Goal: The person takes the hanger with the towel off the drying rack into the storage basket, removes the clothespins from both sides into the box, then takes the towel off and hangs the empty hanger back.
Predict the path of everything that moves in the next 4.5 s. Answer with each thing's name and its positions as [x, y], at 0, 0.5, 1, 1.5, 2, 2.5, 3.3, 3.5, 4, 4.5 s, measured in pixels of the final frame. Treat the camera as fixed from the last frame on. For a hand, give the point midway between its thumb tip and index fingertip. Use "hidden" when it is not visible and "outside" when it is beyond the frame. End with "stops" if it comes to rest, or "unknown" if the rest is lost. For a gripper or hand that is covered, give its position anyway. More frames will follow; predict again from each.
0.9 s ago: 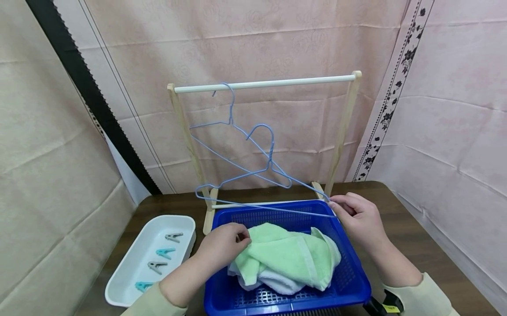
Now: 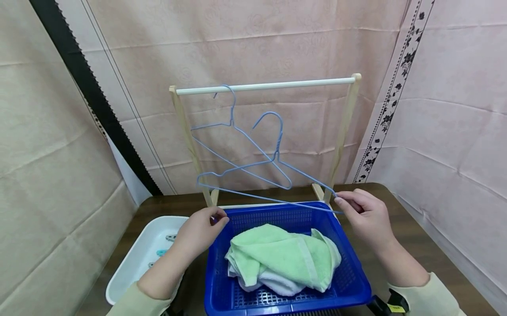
blue wire hanger: [273, 179] [280, 167] [297, 143] [332, 125] [339, 134] [321, 142] [317, 136] [316, 134] [315, 133] [306, 137]
left hand: [226, 219] [208, 201] [193, 180] [191, 170] [189, 162] [189, 156] [192, 156] stops
right hand: [334, 200] [344, 190] [359, 177] [388, 167] [393, 175] [375, 175] [371, 160] [370, 156] [366, 153] [356, 158]

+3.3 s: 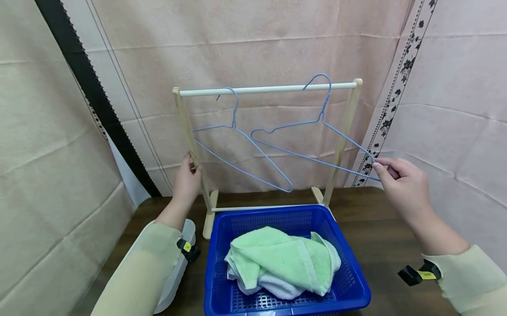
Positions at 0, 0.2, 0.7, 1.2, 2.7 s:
blue wire hanger: [318, 139] [318, 137] [317, 136] [307, 140] [307, 141]
right hand: [372, 163] [370, 160] [367, 157] [357, 161] [362, 165]

